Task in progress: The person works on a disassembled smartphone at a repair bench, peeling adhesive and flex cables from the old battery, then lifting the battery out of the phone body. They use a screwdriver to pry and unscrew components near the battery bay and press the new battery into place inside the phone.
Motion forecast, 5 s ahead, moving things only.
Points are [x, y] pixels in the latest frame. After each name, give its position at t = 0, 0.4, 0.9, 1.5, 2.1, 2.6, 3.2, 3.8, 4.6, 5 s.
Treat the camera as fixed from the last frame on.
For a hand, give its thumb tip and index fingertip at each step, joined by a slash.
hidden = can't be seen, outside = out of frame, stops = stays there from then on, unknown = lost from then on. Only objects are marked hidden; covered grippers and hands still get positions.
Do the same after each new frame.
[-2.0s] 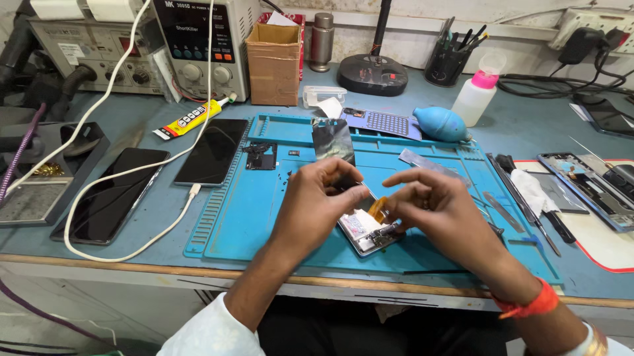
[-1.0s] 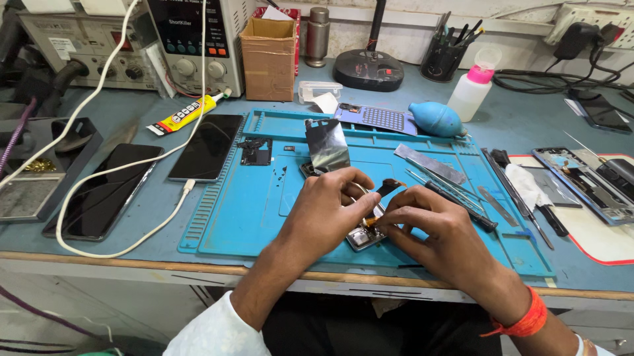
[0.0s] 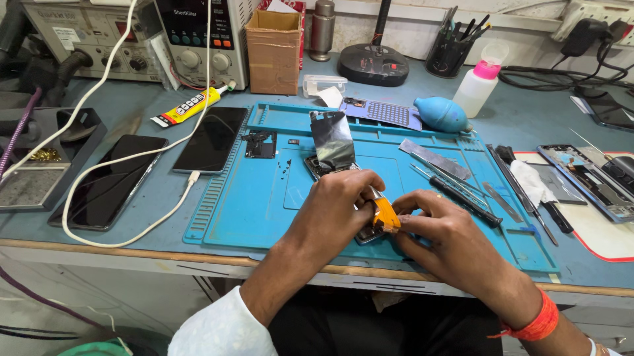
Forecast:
black and orange flex cable: [383, 209] [386, 210] [383, 208] [380, 207] [373, 209] [388, 210] [387, 201] [372, 189] [369, 186] [367, 184]
left hand: [371, 205]/[379, 188] [373, 205]/[380, 187] [372, 206]/[380, 184] [367, 204]/[380, 183] [374, 203]/[381, 179] [370, 210]/[383, 187] [372, 194]/[379, 181] [376, 189]/[377, 175] [372, 176]/[369, 170] [369, 173]/[364, 176]
right hand: [398, 240]/[389, 228] [398, 241]/[391, 229] [391, 252]/[393, 238] [393, 248]/[393, 233] [380, 254]/[390, 242] [398, 249]/[399, 234] [393, 246]/[381, 231] [403, 231]/[396, 218] [408, 222]/[396, 207] [406, 221]/[396, 206]

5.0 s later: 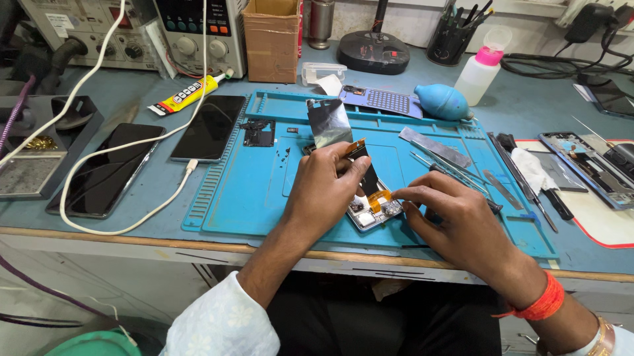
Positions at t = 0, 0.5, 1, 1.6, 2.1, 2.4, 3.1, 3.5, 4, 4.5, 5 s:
left hand: [368, 162]/[364, 165] [377, 175]/[371, 167] [378, 175]/[373, 168] [377, 174]/[373, 167] [374, 172]/[370, 166] [377, 173]/[372, 164] [379, 174]/[372, 167] [376, 174]/[368, 165] [376, 174]/[372, 159] [376, 172]/[371, 159] [378, 175]/[377, 159]
right hand: [406, 210]/[396, 195] [410, 217]/[391, 200] [409, 219]/[390, 202] [412, 221]/[388, 204] [413, 220]/[389, 204] [416, 221]/[387, 205] [413, 217]/[384, 209] [421, 213]/[395, 196] [413, 220]/[382, 211] [406, 230]/[377, 218] [404, 229]/[378, 218]

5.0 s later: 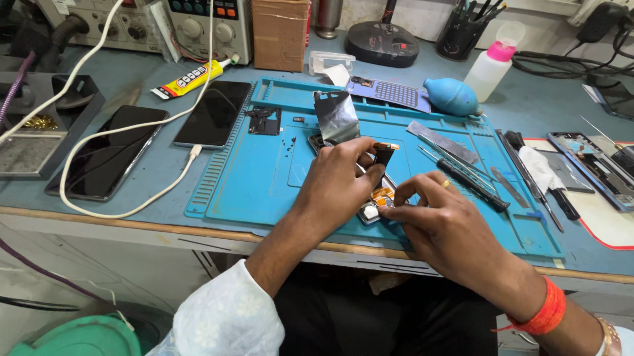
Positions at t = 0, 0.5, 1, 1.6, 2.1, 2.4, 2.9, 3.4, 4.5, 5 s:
opened smartphone body with foil flap: [354, 179] [357, 177] [355, 173] [365, 199] [361, 198] stops
black and orange flex cable: [380, 166] [384, 175] [382, 168] [415, 173] [393, 188] [390, 192] [384, 198] [379, 197] stops
left hand: [383, 168]/[383, 152] [381, 146]/[375, 147] [359, 128]/[358, 133] [368, 188]/[366, 151] [360, 198]/[356, 161] [346, 174]/[340, 151] [334, 170]/[334, 147] [334, 170]/[334, 148] [329, 167]/[329, 144] [327, 167]/[330, 144]
right hand: [407, 224]/[381, 212] [363, 228]/[410, 172] [363, 215]/[389, 164] [416, 194]/[420, 175] [386, 195]/[384, 172] [382, 202]/[371, 181] [374, 206]/[362, 189] [378, 208]/[353, 195] [383, 205]/[352, 193] [384, 206]/[353, 192]

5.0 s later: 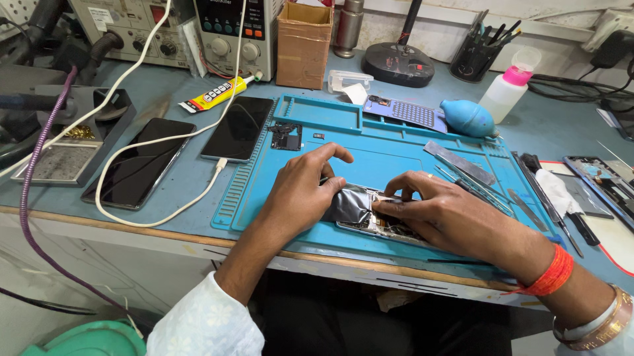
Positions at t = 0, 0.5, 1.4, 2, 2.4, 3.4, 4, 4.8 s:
left hand: [343, 183]/[347, 160] [345, 180]/[348, 158] [345, 182]/[348, 159] [345, 180]/[349, 159] [345, 180]/[348, 159] [345, 180]/[350, 158] [344, 181]/[349, 161] [354, 192]/[351, 166]

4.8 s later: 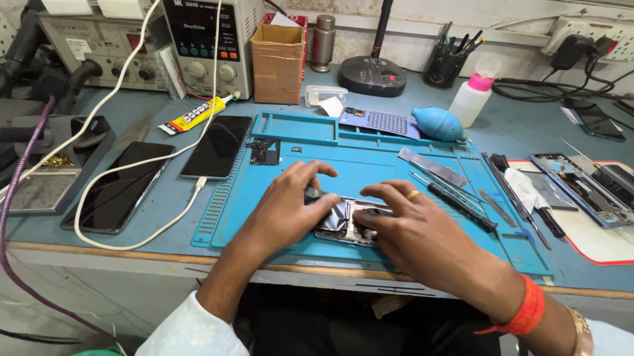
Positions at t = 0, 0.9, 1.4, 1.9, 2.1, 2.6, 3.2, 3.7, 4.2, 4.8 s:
opened smartphone body with foil flap: [352, 222] [357, 226] [360, 225] [368, 218] stops
black and orange flex cable: [374, 216] [389, 214] stops
black pry tool: [514, 198] [495, 191] [496, 184] [529, 156] [495, 165] [430, 178] [413, 184] [409, 179] stops
left hand: [335, 201]/[331, 176] [345, 253]/[342, 196] [346, 253]/[347, 198] [356, 246]/[351, 192] [356, 248]/[346, 199] [359, 249]/[352, 207] [361, 249]/[354, 209] [358, 246]/[352, 196] [349, 202]/[345, 179] [355, 204]/[351, 176]
right hand: [381, 239]/[355, 217] [489, 184]/[491, 172] [485, 172]/[500, 173] [516, 165]/[501, 145] [468, 173]/[459, 161] [416, 189]/[411, 177] [400, 195]/[401, 188] [395, 191]/[396, 185] stops

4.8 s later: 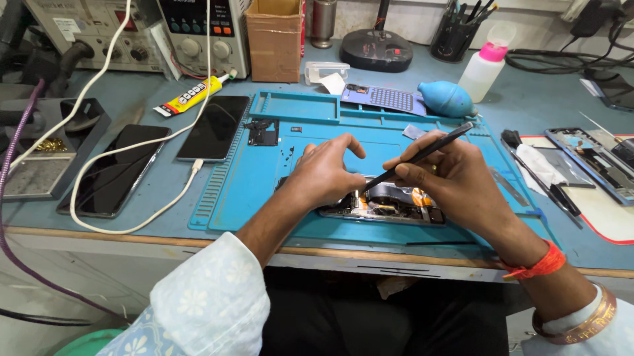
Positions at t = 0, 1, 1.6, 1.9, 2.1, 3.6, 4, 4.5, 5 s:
black pry tool: [416, 158] [446, 153] [431, 148] [445, 153] [445, 160] [432, 163] [418, 160] [410, 160] [410, 154]
left hand: [359, 186]/[355, 157] [358, 192]/[360, 158] [360, 196]/[373, 190] [362, 196]/[374, 189] [362, 195]/[373, 188] [360, 194]/[367, 172] [362, 191]/[368, 168] [348, 179]/[359, 158] [352, 183]/[361, 160]
right hand: [400, 170]/[403, 162] [434, 169]/[437, 148] [420, 166]/[421, 140] [432, 174]/[430, 145] [431, 182]/[432, 157] [418, 176]/[425, 166] [398, 177]/[405, 165] [391, 176]/[398, 165] [389, 169]/[397, 161]

